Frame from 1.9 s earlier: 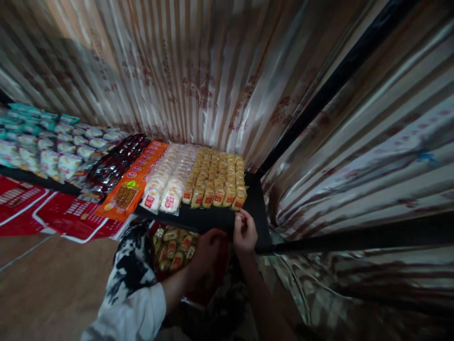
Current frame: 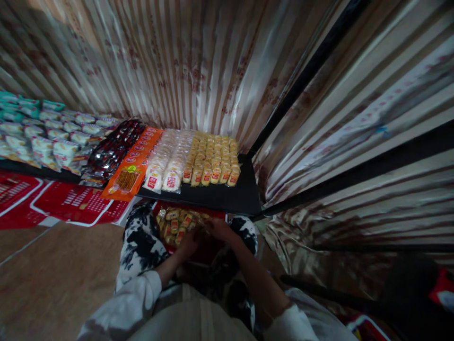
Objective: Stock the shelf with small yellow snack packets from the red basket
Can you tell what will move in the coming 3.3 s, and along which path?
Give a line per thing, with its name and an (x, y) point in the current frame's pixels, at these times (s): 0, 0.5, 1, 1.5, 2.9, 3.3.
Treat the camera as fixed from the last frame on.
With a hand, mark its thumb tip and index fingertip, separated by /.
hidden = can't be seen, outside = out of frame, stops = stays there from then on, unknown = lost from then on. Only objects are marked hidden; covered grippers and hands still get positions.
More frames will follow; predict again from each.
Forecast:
small yellow snack packet: (202, 226) (212, 219) (225, 202) (238, 187) (247, 146) (245, 145)
left hand: (202, 238)/(203, 232) (202, 229)/(205, 215) (216, 204)/(214, 205) unknown
right hand: (208, 227)/(203, 224) (216, 210)/(211, 209) (233, 197)/(223, 199) (243, 188)/(236, 187) (244, 151)/(245, 147) (241, 152)/(242, 149)

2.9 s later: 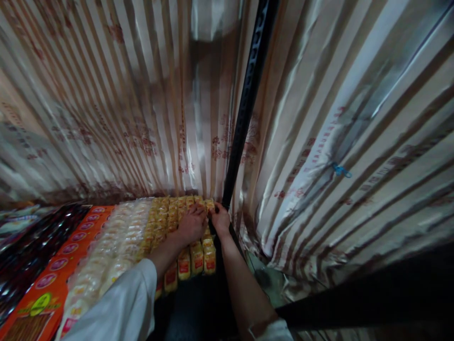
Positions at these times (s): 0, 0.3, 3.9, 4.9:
small yellow snack packet: hidden hidden outside (220, 219)
left hand: (206, 219)/(210, 217) (206, 218)/(209, 217) outside (209, 220)/(218, 207)
right hand: (212, 208)/(212, 203) (210, 210)/(210, 205) outside (221, 228)/(224, 216)

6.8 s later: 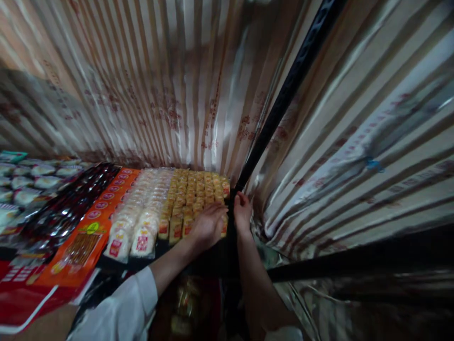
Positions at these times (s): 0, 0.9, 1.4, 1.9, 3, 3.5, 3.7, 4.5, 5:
small yellow snack packet: hidden hidden (162, 325) (170, 309) (236, 199) (231, 194) (228, 193) stops
left hand: (222, 217)/(230, 211) outside/(153, 327) outside/(155, 318) (160, 323)/(162, 298) (231, 199)/(237, 189) (227, 194)/(232, 192) (226, 194)/(229, 193) (228, 196)/(228, 194) (228, 235)/(240, 228)
right hand: (238, 196)/(238, 192) (163, 314)/(159, 310) (170, 315)/(169, 303) (178, 315)/(177, 311) (239, 206)/(242, 197) (231, 198)/(233, 194) (229, 197)/(230, 193) (228, 199)/(230, 191) (238, 207)/(239, 201)

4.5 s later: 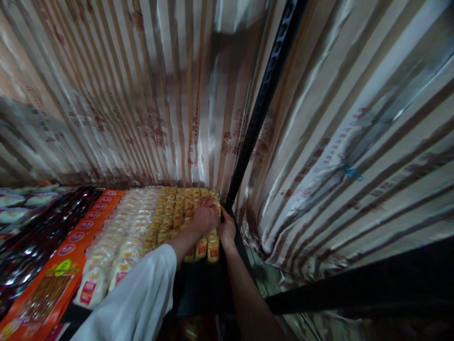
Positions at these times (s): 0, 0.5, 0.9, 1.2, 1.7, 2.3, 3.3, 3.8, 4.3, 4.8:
small yellow snack packet: hidden hidden hidden hidden hidden outside outside (196, 301) (222, 230) (226, 216)
left hand: (217, 214)/(217, 211) (217, 262)/(229, 251) outside/(153, 340) outside outside outside outside (193, 304)/(192, 286) (220, 231)/(219, 220) (224, 218)/(227, 215)
right hand: (218, 216)/(220, 207) (228, 225)/(230, 218) (174, 332)/(170, 324) outside outside outside outside (216, 312)/(209, 291) (231, 242)/(229, 232) (227, 221)/(229, 213)

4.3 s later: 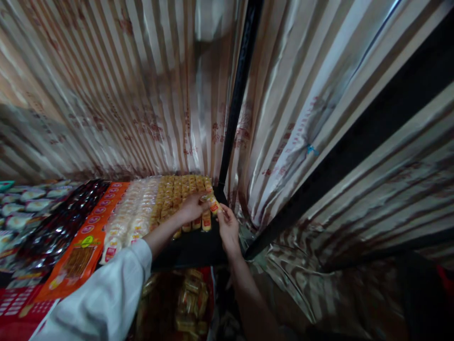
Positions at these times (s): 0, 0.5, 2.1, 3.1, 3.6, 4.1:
small yellow snack packet: (212, 203) (217, 195) (210, 195) stops
small yellow snack packet: hidden hidden hidden hidden (160, 301) (167, 293)
left hand: (210, 202)/(210, 195) (214, 195)/(217, 193) (211, 217)/(218, 211) (128, 314)/(133, 299) (145, 304)/(149, 287) unknown
right hand: (219, 210)/(218, 205) (217, 198)/(220, 193) (218, 205)/(219, 200) (161, 313)/(156, 310) (167, 305)/(164, 299) (176, 294)/(179, 284)

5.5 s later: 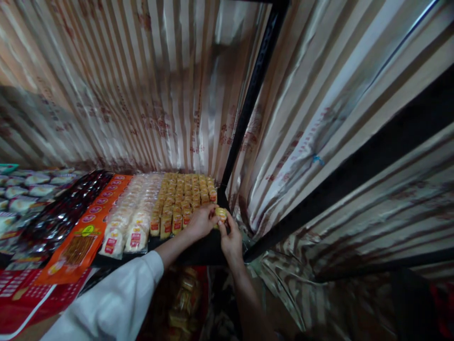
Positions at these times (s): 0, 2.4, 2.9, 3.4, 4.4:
small yellow snack packet: (221, 214) (213, 200) stops
left hand: (218, 217)/(219, 208) (146, 296)/(151, 279) (133, 295)/(133, 290) (146, 299)/(156, 283) (186, 283)/(183, 277)
right hand: (221, 222)/(224, 211) (162, 288)/(159, 290) (148, 298)/(145, 298) (161, 283)/(161, 281) (187, 277)/(188, 267)

